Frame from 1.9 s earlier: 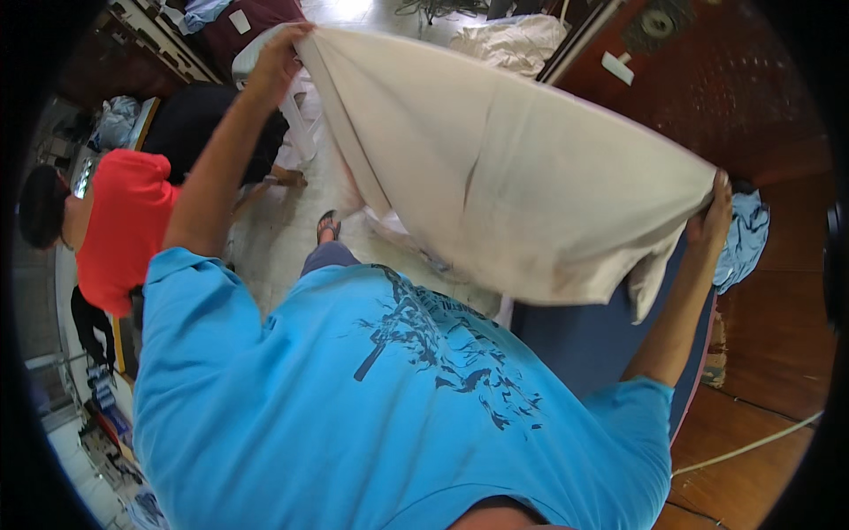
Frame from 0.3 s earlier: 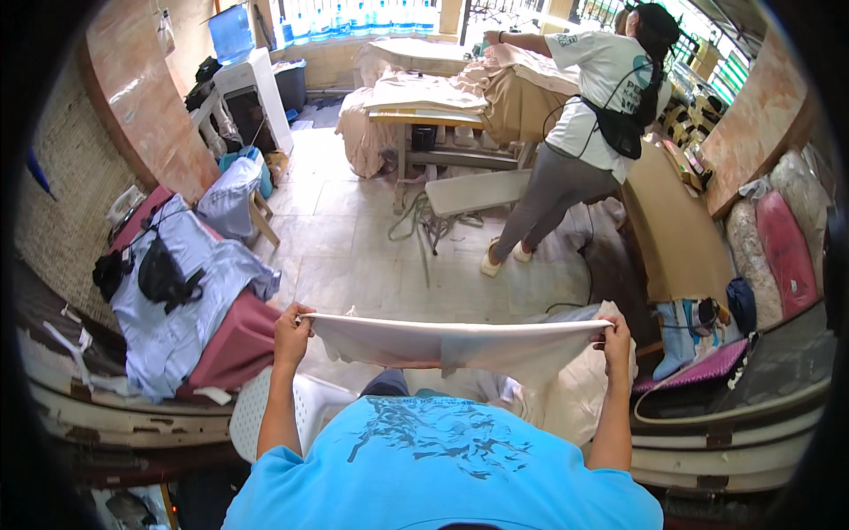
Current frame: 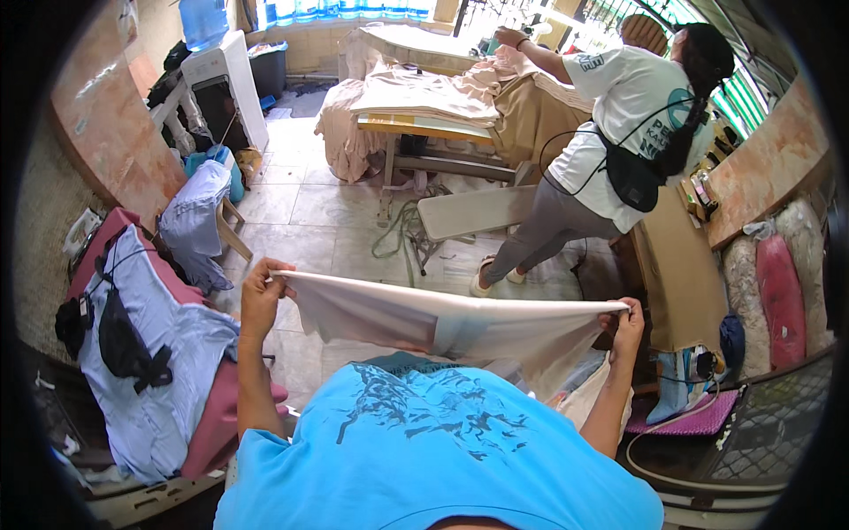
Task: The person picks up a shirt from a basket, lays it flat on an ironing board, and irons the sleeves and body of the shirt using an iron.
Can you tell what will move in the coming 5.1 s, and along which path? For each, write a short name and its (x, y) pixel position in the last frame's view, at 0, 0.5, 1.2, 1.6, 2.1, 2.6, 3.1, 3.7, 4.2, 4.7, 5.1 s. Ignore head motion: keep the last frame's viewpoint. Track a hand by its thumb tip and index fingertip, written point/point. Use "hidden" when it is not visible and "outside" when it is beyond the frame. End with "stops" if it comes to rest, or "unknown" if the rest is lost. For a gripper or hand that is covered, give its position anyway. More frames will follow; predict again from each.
pale pink satin shirt: (444, 322) (404, 123) (425, 48) (423, 96) stops
left hand: (285, 277)/(288, 274) (274, 100)/(276, 99) (336, 70)/(339, 66) (343, 120)/(345, 119) (402, 86)/(406, 82) (396, 83)/(397, 78) (396, 82)/(399, 78) (402, 85)/(409, 79) (461, 96)/(470, 92) (402, 216)/(404, 223) (471, 318)/(474, 323)
right hand: (626, 303)/(621, 301) (551, 99)/(548, 98) (523, 79)/(519, 73) (518, 124)/(513, 121) (479, 95)/(482, 91) (452, 88)/(456, 89) (448, 85)/(454, 89) (438, 89)/(449, 86) (434, 173)/(438, 175) (370, 329)/(373, 332) (344, 374)/(347, 379)

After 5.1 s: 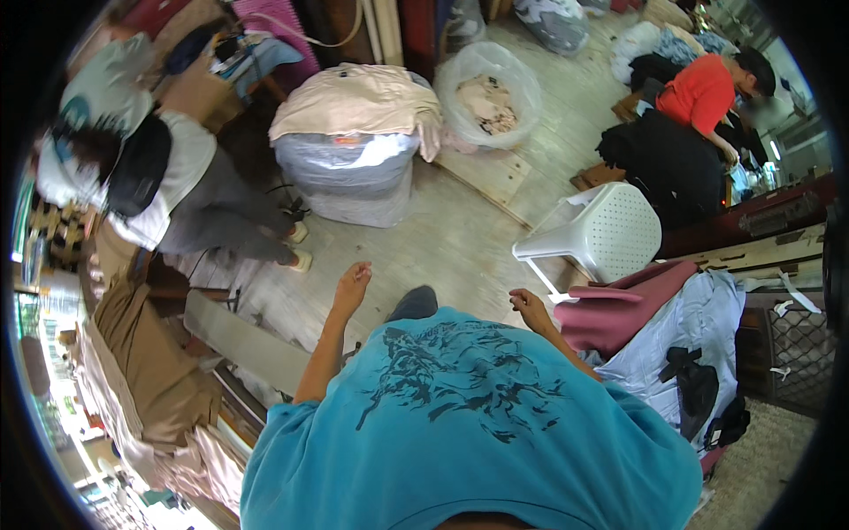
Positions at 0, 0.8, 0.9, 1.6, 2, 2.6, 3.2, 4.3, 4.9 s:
pale pink long-sleeved shirt: (483, 101) (483, 101) (478, 110) (512, 31) (526, 16) outside outside outside outside
left hand: (370, 270)/(369, 264) (472, 116)/(467, 119) (462, 124)/(457, 127) (501, 9)/(503, 14) outside outside outside outside outside
right hand: (512, 299)/(510, 294) (540, 266)/(539, 273) (540, 264)/(539, 271) (593, 142)/(590, 143) (605, 86)/(602, 85) (586, 18)/(578, 14) outside outside outside

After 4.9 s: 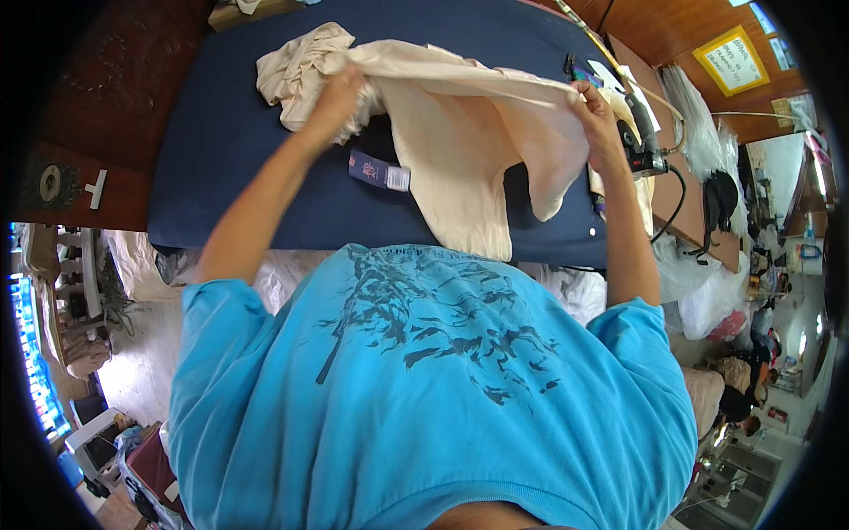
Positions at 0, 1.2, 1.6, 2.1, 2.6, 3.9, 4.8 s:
pale pink long-sleeved shirt: (438, 119) (493, 16) (291, 88) (312, 100) (331, 126) (358, 95) (366, 99)
right hand: (561, 108)/(558, 95) outside (298, 154)/(267, 125) (512, 89)/(506, 82) (491, 113)/(494, 105) (542, 165)/(538, 160) (505, 143)/(509, 129)

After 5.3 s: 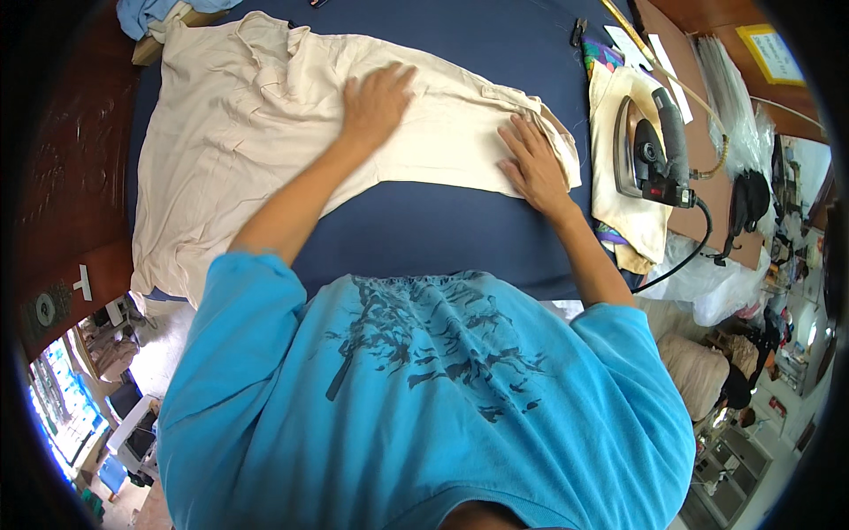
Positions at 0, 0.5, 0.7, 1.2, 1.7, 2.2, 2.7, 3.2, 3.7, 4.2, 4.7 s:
pale pink long-sleeved shirt: (279, 126) (278, 143) (283, 144) (277, 149) (250, 136) (250, 136) (250, 136) (250, 136) (275, 134) (291, 133) (301, 134)
steam iron with grey handle: (650, 155) (650, 155) (650, 155) (650, 155) (650, 155) (647, 147) (474, 173) (471, 124) (395, 91) (373, 114) (373, 66)
left hand: (416, 102)/(420, 75) (460, 185)/(465, 175) (453, 181)/(454, 176) (449, 166)/(443, 164) (406, 113)/(402, 92) (422, 119)/(435, 85) (422, 60)/(431, 40) (403, 56)/(403, 42) (312, 46)/(309, 38) (311, 44)/(306, 39) (316, 38)/(322, 23)
right hand: (510, 156)/(513, 123) (564, 169)/(567, 148) (536, 187)/(536, 181) (522, 160)/(511, 154) (547, 160)/(544, 144) (657, 129)/(670, 125) (492, 150)/(504, 107) (478, 68)/(513, 82) (404, 48)/(443, 46) (389, 69)/(433, 71) (389, 20)/(423, 15)

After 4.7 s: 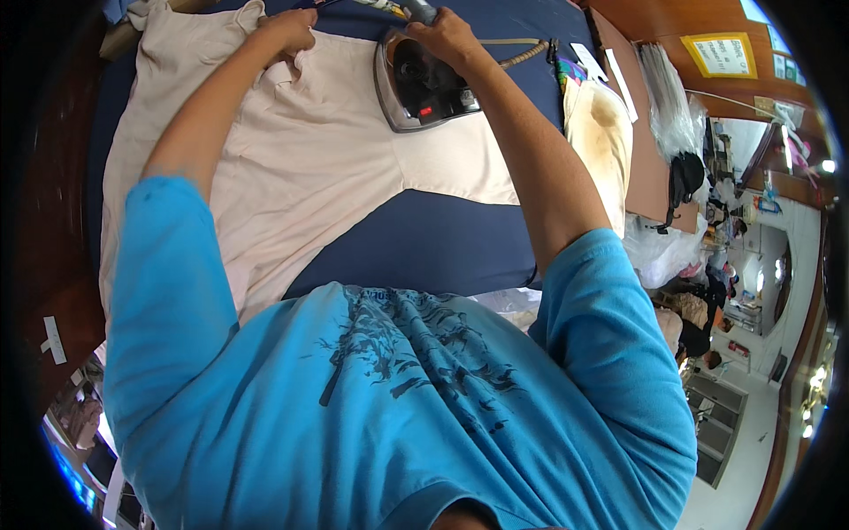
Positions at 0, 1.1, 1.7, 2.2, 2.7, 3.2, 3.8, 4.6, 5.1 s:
pale pink long-sleeved shirt: (285, 146) (265, 148) (265, 148) (265, 148) (250, 231) (197, 266) (245, 216) (275, 155) (165, 140)
steam iron with grey handle: (422, 77) (504, 184) (450, 163) (602, 189) (613, 164) stops
left hand: (301, 43)/(306, 27) (396, 194)/(397, 175) unknown
right hand: (406, 30)/(429, 28) (485, 165)/(493, 141) (432, 139)/(436, 104) (609, 163)/(616, 138) (545, 88)/(546, 71) (257, 78)/(259, 69) (532, 127)/(511, 104) (468, 96)/(470, 100) outside

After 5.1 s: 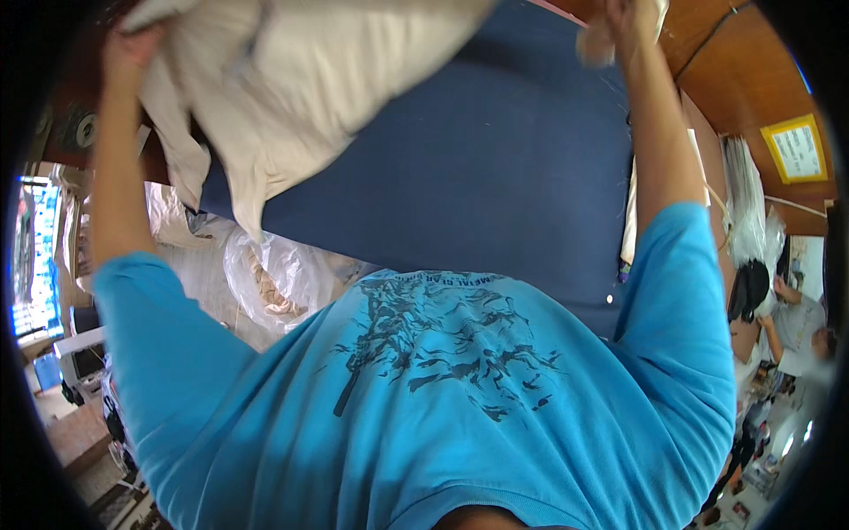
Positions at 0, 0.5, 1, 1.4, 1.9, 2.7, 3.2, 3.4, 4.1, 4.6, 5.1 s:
pale pink long-sleeved shirt: (305, 73) (241, 42) (341, 130) (350, 122) (354, 120) (359, 113) (360, 115) (364, 119) (369, 117) (366, 113) (366, 133)
left hand: (144, 38)/(154, 27) (115, 124)/(124, 118) (200, 193)/(189, 204) (358, 182)/(356, 161) (405, 154)/(409, 133) (450, 107)/(456, 98) (463, 86)/(463, 87) (490, 135)/(498, 130) (516, 140)/(525, 120) (516, 125)/(525, 104) (471, 206)/(477, 198)
right hand: outside (716, 54)/(702, 39) (578, 161)/(576, 160) (572, 148)/(570, 143) (573, 147)/(572, 139) (568, 138)/(569, 135) (558, 104)/(556, 94) (522, 175)/(518, 161) (534, 191)/(531, 183) (523, 184)/(524, 176) (529, 128)/(521, 115)

